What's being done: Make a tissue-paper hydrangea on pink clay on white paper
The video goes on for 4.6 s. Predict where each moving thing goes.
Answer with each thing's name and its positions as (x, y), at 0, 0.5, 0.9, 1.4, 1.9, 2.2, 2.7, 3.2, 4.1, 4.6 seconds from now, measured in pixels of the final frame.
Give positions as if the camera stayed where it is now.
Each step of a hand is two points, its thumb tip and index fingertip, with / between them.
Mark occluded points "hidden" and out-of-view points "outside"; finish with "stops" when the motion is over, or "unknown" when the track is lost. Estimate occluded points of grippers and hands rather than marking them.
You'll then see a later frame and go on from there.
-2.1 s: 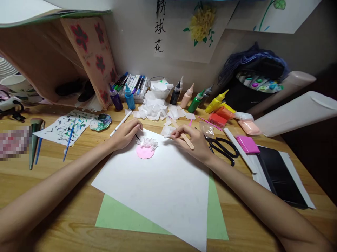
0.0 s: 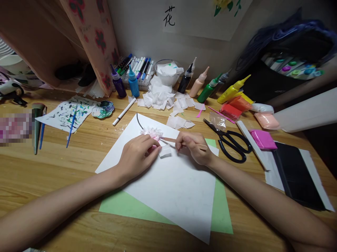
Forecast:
wooden sculpting stick: (182, 143) (188, 145) (193, 148) (200, 149) (185, 151) (181, 148) (180, 138) (183, 142) (178, 131) (179, 140)
white tissue square: (165, 151) (163, 142) (165, 142) (168, 148) (161, 142) (161, 140) (159, 137) hidden hidden hidden
left hand: (159, 148)/(157, 149) (158, 139)/(158, 139) (160, 143)/(160, 142) (162, 146)/(159, 149) (157, 138)/(154, 142) (155, 136)/(154, 140) (139, 125)/(140, 132) stops
right hand: (183, 137)/(180, 151) (192, 137)/(185, 153) (201, 141)/(191, 157) (210, 142)/(197, 158) (187, 147)/(182, 160) (181, 146)/(179, 157) (183, 123)/(180, 142) (186, 131)/(182, 150) (180, 111)/(181, 133) (181, 128)/(180, 148)

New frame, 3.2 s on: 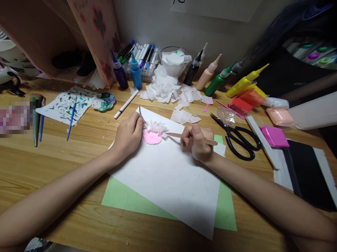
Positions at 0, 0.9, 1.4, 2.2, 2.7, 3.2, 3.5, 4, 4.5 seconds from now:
wooden sculpting stick: (190, 138) (184, 125) (185, 135) (209, 121) (191, 113) (199, 107) (193, 106) (199, 107) (217, 120)
white paper sheet with pink clay flower: (167, 167) (167, 167) (167, 167) (167, 167) (166, 166) (173, 154) stops
white tissue square: hidden hidden hidden hidden (179, 113) (181, 108) (173, 101) (179, 104) (170, 150)
white tissue square: hidden hidden hidden hidden hidden hidden hidden (180, 110) (178, 165)
left hand: (141, 119)/(143, 126) (142, 119)/(143, 126) (141, 119)/(142, 126) (140, 118)/(142, 126) (142, 117)/(147, 107) (144, 116)/(144, 114) (173, 110)/(167, 106) (175, 100)/(172, 105) (166, 143)/(165, 146)
right hand: (193, 125)/(187, 146) (187, 103)/(186, 128) (188, 122)/(185, 144) (203, 109)/(197, 129) (184, 112)/(185, 112) (186, 107)/(190, 104) (178, 104)/(183, 102) (186, 105)/(190, 103) (208, 105)/(194, 116)

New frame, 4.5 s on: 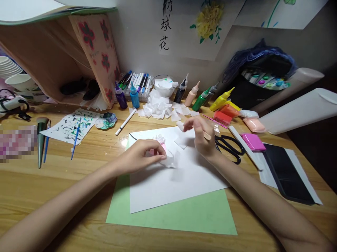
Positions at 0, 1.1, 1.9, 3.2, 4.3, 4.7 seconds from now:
wooden sculpting stick: (203, 132) (181, 155) (172, 129) (174, 134) (184, 149) (181, 150)
white tissue square: (168, 160) (163, 142) (159, 139) hidden hidden hidden
white tissue square: (177, 175) (188, 189) stops
left hand: (165, 154)/(164, 157) (160, 142)/(158, 144) (143, 132)/(146, 132) stops
right hand: (195, 121)/(185, 130) (179, 153)/(177, 162) (168, 115)/(170, 136) (171, 121)/(174, 141) (186, 140)/(181, 157) (181, 143)/(179, 159)

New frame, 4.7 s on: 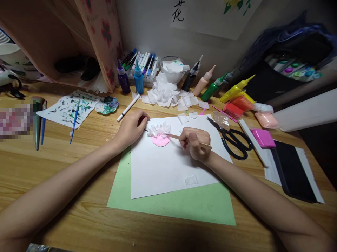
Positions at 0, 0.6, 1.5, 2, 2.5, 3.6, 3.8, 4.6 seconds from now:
wooden sculpting stick: (189, 141) (186, 140) (170, 112) (221, 131) (198, 137) (184, 147) (182, 147) (173, 114)
white tissue square: (186, 130) (186, 130) (186, 130) (186, 130) (180, 139) (164, 129) (163, 130) hidden
left hand: (146, 119)/(149, 121) (146, 119)/(149, 121) (146, 119)/(149, 121) (145, 120)/(148, 121) (148, 123)/(151, 120) (159, 128)/(158, 127) (148, 120)/(152, 121) (147, 123)/(152, 122)
right hand: (190, 133)/(185, 150) (187, 133)/(183, 150) (162, 95)/(169, 118) (209, 126)/(204, 134) (190, 142)/(191, 141) (185, 144)/(179, 155) (180, 142)/(177, 153) (166, 100)/(170, 121)

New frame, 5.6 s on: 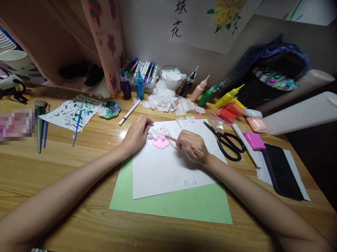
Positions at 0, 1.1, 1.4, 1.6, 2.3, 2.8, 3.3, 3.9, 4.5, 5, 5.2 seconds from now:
wooden sculpting stick: (184, 145) (186, 144) (185, 143) (184, 143) (174, 116) (181, 137) (172, 119) (213, 141) (218, 139) stops
white tissue square: (190, 181) (190, 181) (190, 181) (190, 181) (190, 181) (190, 181) (190, 181) (186, 180) (177, 61) hidden hidden
left hand: (148, 127)/(152, 126) (148, 126)/(153, 126) (148, 126)/(153, 126) (148, 126)/(153, 126) (148, 126)/(152, 126) (148, 126)/(152, 125) (148, 126)/(152, 126) (189, 182)/(184, 176) (177, 62)/(174, 67) (184, 103)/(184, 104) (181, 118)/(182, 117)
right hand: (183, 140)/(181, 152) (184, 139)/(182, 151) (183, 138)/(180, 151) (181, 137)/(179, 149) (166, 107)/(170, 123) (179, 130)/(179, 146) (166, 107)/(171, 127) (226, 130)/(212, 143) stops

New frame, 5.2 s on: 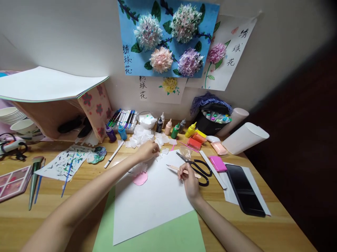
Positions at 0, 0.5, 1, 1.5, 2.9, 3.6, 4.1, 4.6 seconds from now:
wooden sculpting stick: (183, 171) (181, 176) (142, 185) (137, 178) (131, 170) (133, 179) (135, 169) (149, 174)
white paper sheet with pink clay flower: (151, 193) (147, 193) (146, 195) (141, 196) stops
white tissue square: (159, 153) (140, 171) (129, 191) (128, 184) (125, 176) (124, 176) hidden hidden
left hand: (158, 154)/(159, 153) (137, 170)/(136, 173) (126, 186)/(126, 189) (123, 183)/(125, 184) (122, 174)/(123, 173) stops
right hand: (187, 163)/(182, 174) (183, 171)/(179, 180) (143, 178)/(142, 193) (139, 171)/(137, 185) (128, 159)/(131, 177) (132, 173)/(135, 187) (134, 156)/(134, 172) (149, 165)/(147, 181)

